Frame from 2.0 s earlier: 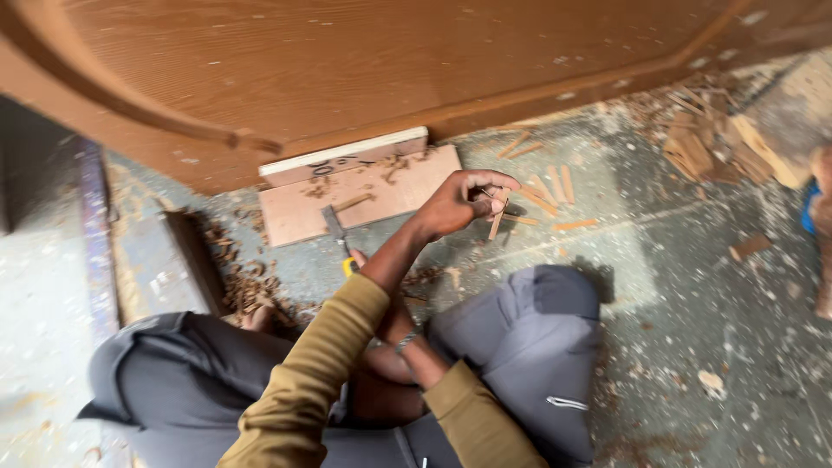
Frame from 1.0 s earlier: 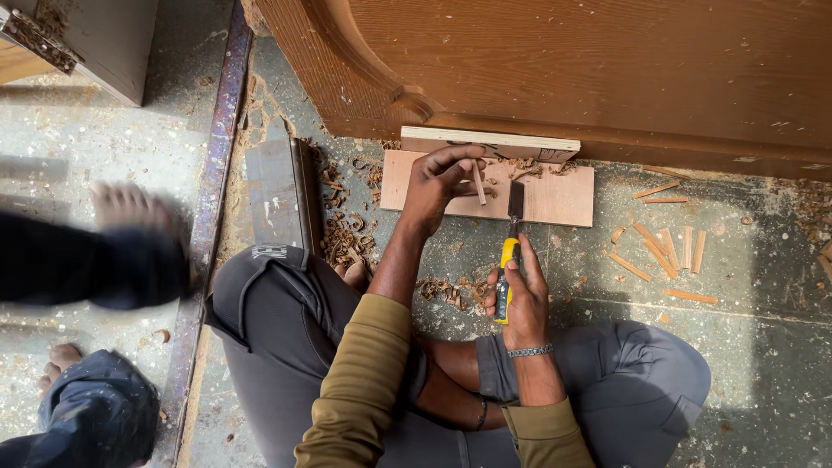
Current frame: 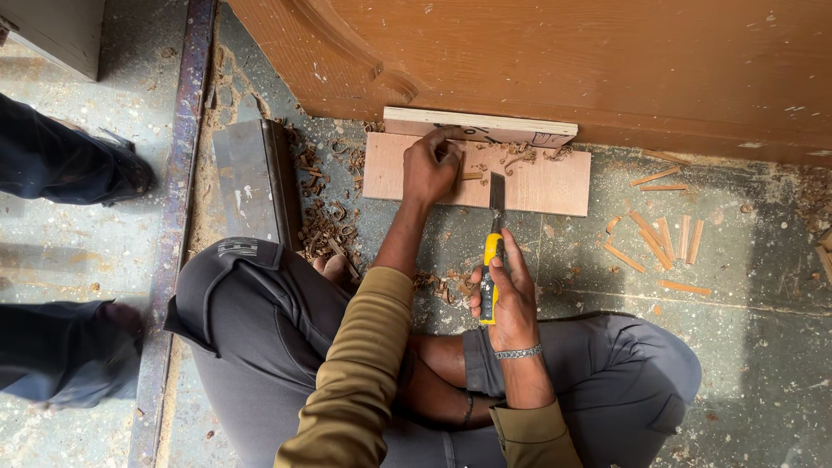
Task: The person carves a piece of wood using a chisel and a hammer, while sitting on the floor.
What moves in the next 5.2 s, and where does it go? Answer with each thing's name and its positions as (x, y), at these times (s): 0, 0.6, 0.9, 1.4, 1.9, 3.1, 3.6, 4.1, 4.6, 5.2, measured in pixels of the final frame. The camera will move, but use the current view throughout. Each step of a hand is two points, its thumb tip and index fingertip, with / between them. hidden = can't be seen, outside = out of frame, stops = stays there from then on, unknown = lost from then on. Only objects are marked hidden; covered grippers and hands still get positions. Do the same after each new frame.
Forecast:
chisel with yellow handle: (494, 243) (491, 246) (492, 247) (483, 251) (460, 253) (482, 228) (475, 243) (463, 254) (458, 238) (455, 207)
left hand: (453, 153)/(458, 134) (431, 167)/(435, 159) (462, 184)/(446, 172) (458, 192)/(421, 158) (448, 194)/(412, 149) (455, 190)/(432, 165) (451, 184)/(443, 181) (451, 192)/(426, 159) stops
right hand: (494, 258)/(503, 229) (492, 262)/(500, 231) (494, 263)/(502, 232) (480, 270)/(493, 236) (460, 272)/(471, 237) (476, 244)/(495, 212) (470, 263)/(488, 229) (459, 274)/(473, 239) (457, 256)/(468, 224) (455, 228)/(465, 197)

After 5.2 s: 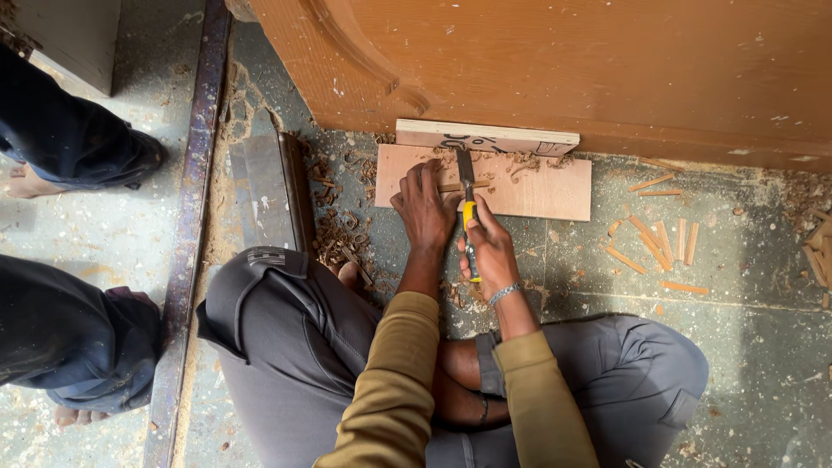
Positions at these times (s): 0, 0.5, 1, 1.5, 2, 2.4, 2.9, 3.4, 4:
chisel with yellow handle: (469, 211) (507, 215) (520, 240) (501, 249) (472, 258) (467, 254) (456, 227) (471, 258) (460, 223)
left hand: (459, 200)/(435, 162) (462, 191)/(456, 175) (463, 189)/(449, 189) (466, 200)/(439, 181) (456, 201)/(429, 164) (454, 197)/(425, 158) stops
right hand: (470, 230)/(478, 202) (513, 229)/(512, 197) (524, 253)/(527, 222) (503, 262)/(510, 231) (473, 274)/(480, 241) (465, 269)/(475, 237) (453, 249)/(467, 214) (467, 274)/(480, 241) (458, 244)/(469, 210)

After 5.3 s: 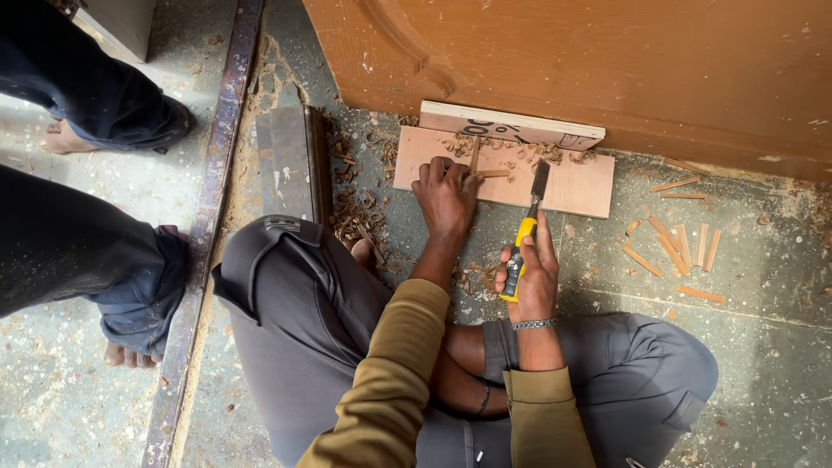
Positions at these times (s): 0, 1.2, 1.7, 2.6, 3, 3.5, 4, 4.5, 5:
chisel with yellow handle: (528, 227) (480, 231) (475, 219) (479, 198) (522, 233) (515, 232) (483, 241) (470, 237) (472, 213)
left hand: (478, 176)/(465, 171) (475, 180)/(442, 144) (470, 177)/(440, 142) (478, 185)/(440, 142) (480, 180)/(468, 156) (483, 178)/(466, 177) (474, 188)/(441, 146) (471, 182)/(433, 140) (466, 187)/(432, 142)
right hand: (527, 239)/(540, 210) (477, 246)/(490, 223) (471, 235)/(486, 210) (487, 213)/(495, 189) (524, 241)/(533, 215) (512, 246)/(524, 220) (479, 261)/(493, 229) (464, 250)/(482, 220) (470, 236)/(485, 203)

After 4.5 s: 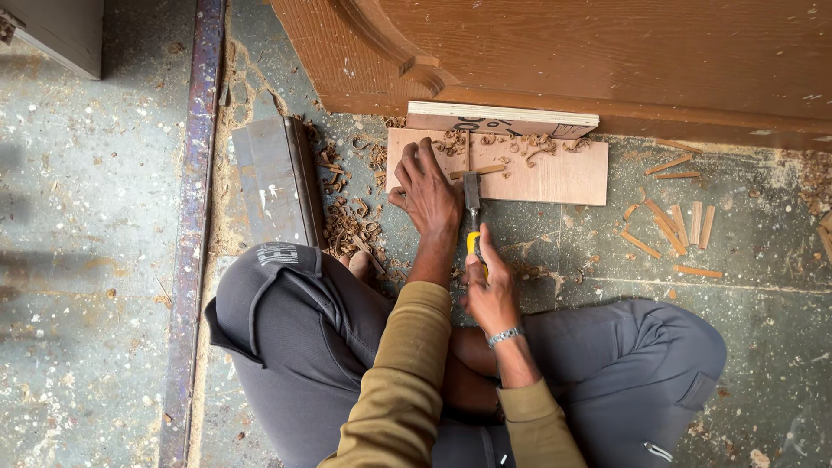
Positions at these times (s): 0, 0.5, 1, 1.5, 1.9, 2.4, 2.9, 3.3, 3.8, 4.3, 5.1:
chisel with yellow handle: (473, 239) (472, 214) (469, 206) (550, 232) (514, 237) (479, 244) (471, 217) (472, 212) (471, 198) (524, 246) (491, 237)
thin wooden strip: (468, 152) (469, 145) (466, 141) (463, 148) (467, 152) (466, 153) (466, 147) (466, 145) (464, 144) (462, 143) (603, 189)
left hand: (468, 180)/(426, 142) (463, 186)/(424, 143) (467, 187)/(422, 142) (476, 172)/(459, 168) (480, 182)/(448, 163) (470, 186)/(429, 146) (466, 183)/(424, 139) (469, 184)/(424, 141) (470, 186)/(426, 142) (466, 164)/(462, 150) (611, 185)/(605, 179)
right hand: (469, 253)/(483, 220) (472, 238)/(484, 202) (466, 219)/(481, 180) (550, 244)/(564, 214) (513, 255)/(526, 221) (478, 261)/(488, 226) (469, 238)/(480, 203) (469, 225)/(479, 189) (467, 216)/(479, 181) (523, 255)/(532, 224) (485, 250)/(498, 221)

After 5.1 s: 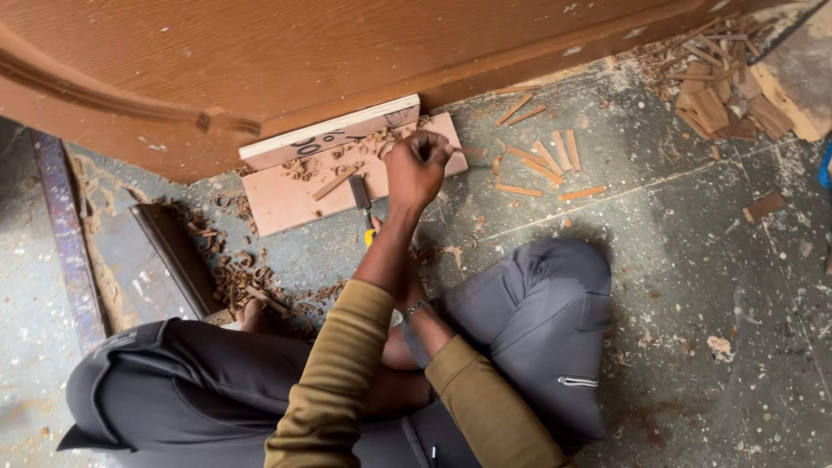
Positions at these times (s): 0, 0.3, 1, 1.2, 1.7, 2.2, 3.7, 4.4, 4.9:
chisel with yellow handle: (370, 234) (369, 236) (370, 232) (371, 231) (371, 226) (371, 231) (388, 226) (389, 218) (390, 217)
thin wooden strip: (462, 151) (506, 96) stops
thin pale wooden strip: (547, 157) (547, 157) (561, 148) (564, 148) (450, 148) (328, 159) stops
left hand: (448, 145)/(444, 143) (491, 167)/(485, 155) (553, 169)/(551, 164) (548, 167)/(547, 162) (446, 173)/(444, 144) (314, 184)/(310, 176) (343, 188)/(306, 171) (342, 185)/(332, 186) (344, 194)/(308, 178)
right hand: (367, 248)/(374, 217) (363, 251)/(370, 221) (366, 248)/(373, 214) (365, 244)/(373, 213) (369, 233)/(372, 228) (367, 242)/(375, 210) (382, 243)/(390, 208) (383, 233)/(392, 198) (387, 233)/(395, 198)

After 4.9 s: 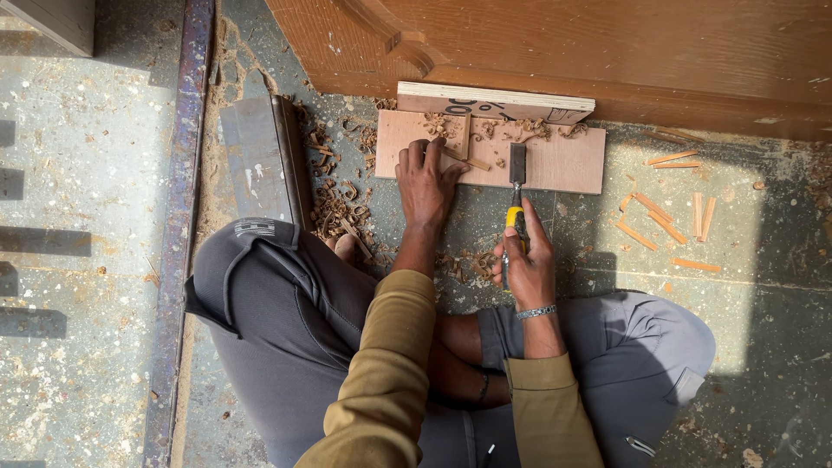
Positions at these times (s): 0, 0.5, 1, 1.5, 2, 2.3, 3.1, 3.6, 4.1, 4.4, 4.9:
chisel with yellow handle: (514, 214) (486, 232) (497, 223) (510, 221) (515, 217) (513, 218) (512, 218) (506, 222) (478, 229) (472, 229) (464, 226)
left hand: (467, 169)/(441, 139) (467, 166)/(436, 131) (464, 133)/(462, 118) (450, 112)/(449, 107) (477, 127)/(463, 118) (481, 117)/(461, 116) (467, 165)/(456, 169) (472, 163)/(453, 157) (467, 170)/(428, 126) (465, 174)/(425, 122) (461, 173)/(421, 122)
right hand: (506, 229)/(525, 198) (477, 251)/(495, 214) (490, 239)/(509, 207) (505, 234)/(521, 204) (511, 229)/(527, 200) (507, 232)/(524, 201) (506, 232)/(524, 202) (498, 236)/(519, 204) (468, 254)/(485, 222) (464, 254)/(484, 220) (455, 246)/(476, 213)

